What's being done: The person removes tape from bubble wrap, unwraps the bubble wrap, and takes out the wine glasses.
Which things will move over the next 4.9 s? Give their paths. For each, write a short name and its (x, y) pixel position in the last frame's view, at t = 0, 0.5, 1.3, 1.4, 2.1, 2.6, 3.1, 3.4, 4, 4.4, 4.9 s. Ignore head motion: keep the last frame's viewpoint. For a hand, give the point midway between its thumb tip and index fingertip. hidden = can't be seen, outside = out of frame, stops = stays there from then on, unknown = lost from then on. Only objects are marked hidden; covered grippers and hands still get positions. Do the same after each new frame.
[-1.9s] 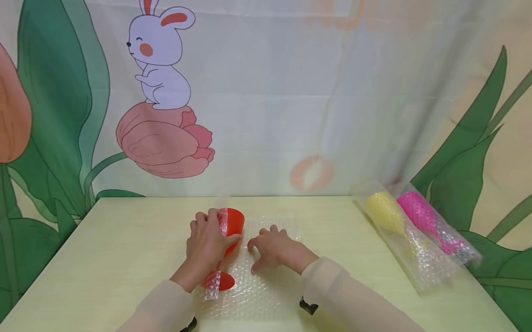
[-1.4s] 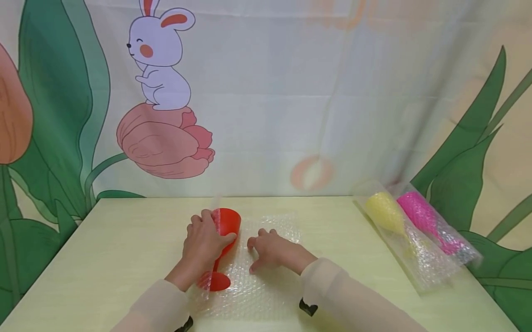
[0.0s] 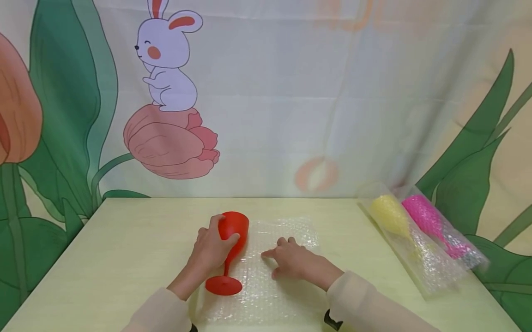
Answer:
clear bubble wrap sheet: (258, 270) (257, 271) (258, 272) (258, 272) (265, 274) (262, 274) (265, 276) (267, 276) stops
left hand: (227, 220) (224, 223) (224, 228) (225, 230) (228, 232) (224, 224) (226, 227) (225, 228) stops

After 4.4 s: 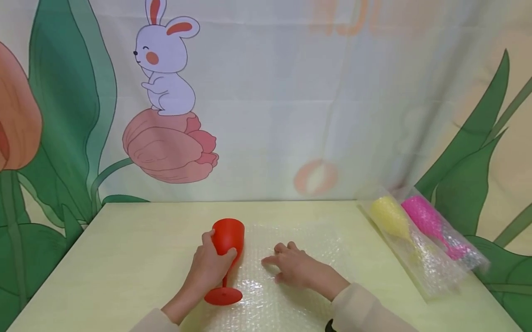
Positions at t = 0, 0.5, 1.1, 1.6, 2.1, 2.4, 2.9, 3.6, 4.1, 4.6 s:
red plastic wine glass: (227, 253) (225, 253) (219, 253) (218, 253) (226, 253) (231, 252) (237, 247) (230, 238) (222, 234) (217, 232)
left hand: (222, 232) (223, 235) (214, 234) (215, 234) (224, 232) (229, 231) (232, 229) (227, 218) (218, 213) (215, 214)

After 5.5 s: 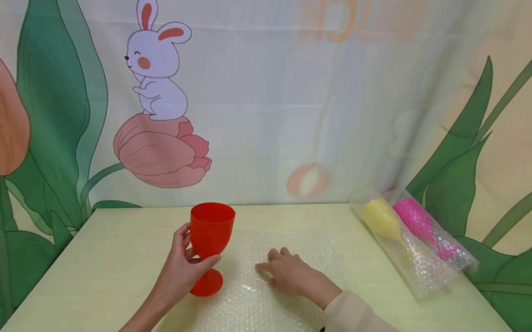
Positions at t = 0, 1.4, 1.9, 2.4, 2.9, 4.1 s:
red plastic wine glass: (210, 244) (194, 243) (186, 239) (174, 233) (168, 229) (149, 219)
left hand: (208, 229) (196, 230) (190, 227) (180, 220) (174, 217) (158, 209)

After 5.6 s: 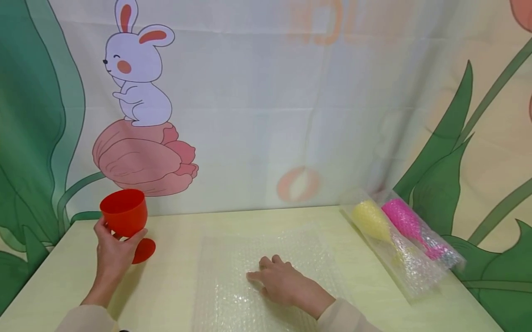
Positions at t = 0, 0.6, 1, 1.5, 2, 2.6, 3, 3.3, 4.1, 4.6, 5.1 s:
left hand: (137, 215) (136, 216) (135, 219) (136, 226) (144, 250) (199, 252) (224, 263) (232, 278) (236, 286) stops
right hand: (251, 272) (251, 272) (251, 272) (251, 272) (250, 272) (250, 271) (251, 271) (254, 272) (276, 268) (302, 253) (332, 244)

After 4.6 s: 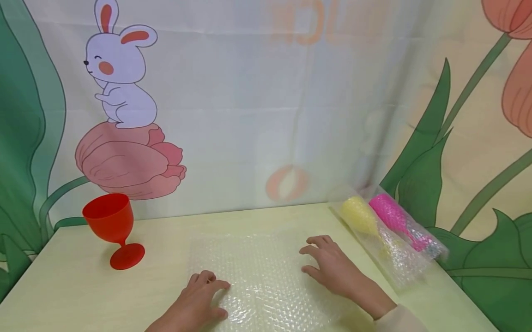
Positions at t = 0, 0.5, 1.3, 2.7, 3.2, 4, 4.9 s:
yellow wine glass in bubble wrap: (377, 237) (377, 237) (377, 237) (377, 235) (375, 237) (367, 241) (366, 243)
right hand: (292, 250) (322, 240) (356, 221) (351, 211) (347, 209) (342, 220) (340, 219)

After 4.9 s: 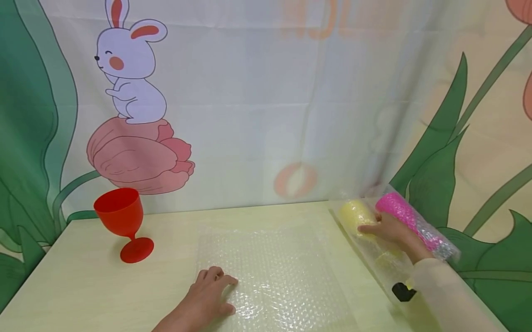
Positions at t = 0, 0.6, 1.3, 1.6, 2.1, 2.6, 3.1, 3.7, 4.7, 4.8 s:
yellow wine glass in bubble wrap: (375, 243) (376, 244) (374, 236) (360, 238) (323, 250) (302, 262) (289, 264) (285, 266) stops
right hand: (348, 217) (351, 215) (349, 211) (334, 211) (305, 220) (288, 230) (279, 233) (277, 237) stops

